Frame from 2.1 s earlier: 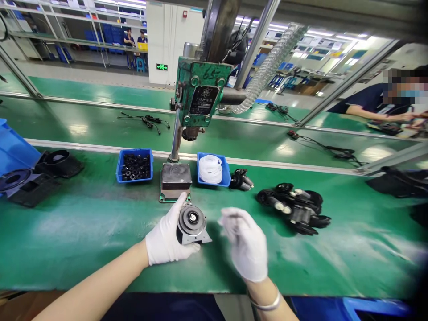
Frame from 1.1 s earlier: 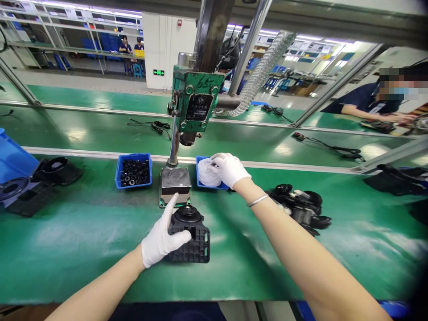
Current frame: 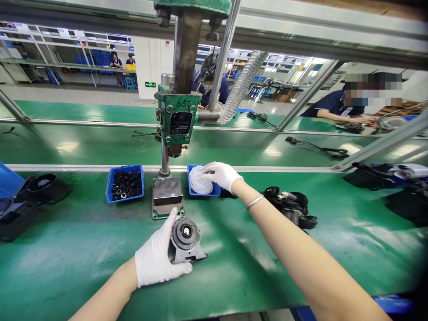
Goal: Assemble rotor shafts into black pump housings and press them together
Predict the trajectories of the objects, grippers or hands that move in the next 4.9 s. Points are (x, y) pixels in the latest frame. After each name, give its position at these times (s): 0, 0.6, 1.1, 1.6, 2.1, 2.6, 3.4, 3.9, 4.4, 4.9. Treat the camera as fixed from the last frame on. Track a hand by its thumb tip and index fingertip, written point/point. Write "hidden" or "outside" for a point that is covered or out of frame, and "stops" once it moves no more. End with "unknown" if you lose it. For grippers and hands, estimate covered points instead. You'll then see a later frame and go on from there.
black pump housing: (187, 244) (186, 245) (185, 246) (188, 246) (188, 246) (188, 246) (182, 248) (181, 249) (187, 251) (190, 257)
black rotor shaft assembly: (186, 232) (185, 232) (185, 233) (189, 233) (189, 233) (189, 233) (186, 237) (186, 239) (214, 219) (216, 226)
white O-ring: hidden hidden (208, 166) (186, 232) (185, 233) (186, 235) (161, 220) stops
left hand: (186, 267)/(172, 208) (184, 265)/(173, 207) (186, 270)/(172, 206) (173, 234)/(178, 232) (169, 233)/(176, 226) (170, 233)/(175, 231) (190, 282)/(174, 209) (191, 275)/(177, 208) (191, 272)/(186, 224) (189, 280)/(186, 228)
right hand: (204, 176)/(201, 175) (206, 175)/(203, 175) (211, 168)/(209, 168) (197, 229)/(191, 229) (194, 260)/(194, 226) (195, 237)/(195, 232) (181, 251)/(177, 230) (185, 250)/(177, 230) (213, 223)/(211, 209) (219, 226)/(216, 214)

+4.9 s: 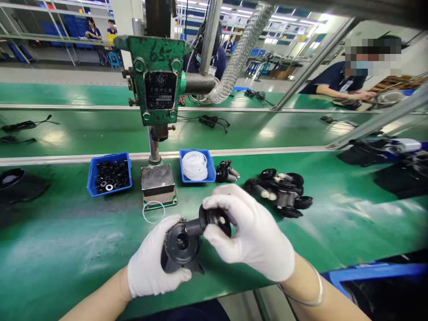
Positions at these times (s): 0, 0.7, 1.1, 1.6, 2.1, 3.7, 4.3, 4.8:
black pump housing: (181, 250) (170, 250) (174, 249) (175, 248) (175, 249) hidden (186, 248) (183, 244)
black rotor shaft assembly: (208, 223) (173, 238) (176, 238) (181, 236) (178, 238) hidden (188, 236) (184, 234)
left hand: (182, 269)/(177, 218) (186, 261)/(165, 199) (190, 267)/(165, 198) stops
right hand: (213, 219)/(209, 206) (172, 239)/(169, 227) (176, 249)/(178, 211) (181, 249)/(180, 215) (201, 253)/(193, 228) unknown

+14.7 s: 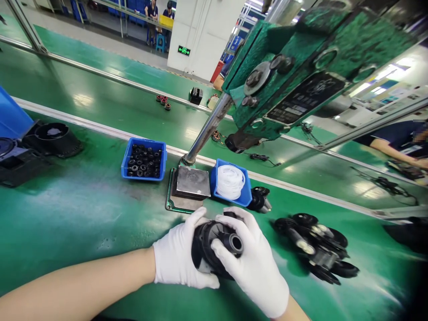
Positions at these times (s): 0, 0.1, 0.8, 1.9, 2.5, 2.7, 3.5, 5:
black pump housing: (203, 254) (202, 254) (203, 255) (203, 182) (207, 178) (207, 179) (204, 175) (218, 255)
black pump cover with spout: (221, 245) (219, 245) (220, 245) (209, 167) (213, 164) (212, 164) (211, 160) (221, 238)
press lever with red knob: hidden hidden hidden outside outside outside (383, 156) outside
left hand: (214, 288)/(205, 205) (214, 288)/(204, 205) (213, 287)/(204, 208) (214, 196)/(207, 150) (214, 191)/(209, 148) (214, 191)/(208, 148) (210, 193)/(205, 147) (225, 278)/(214, 211)

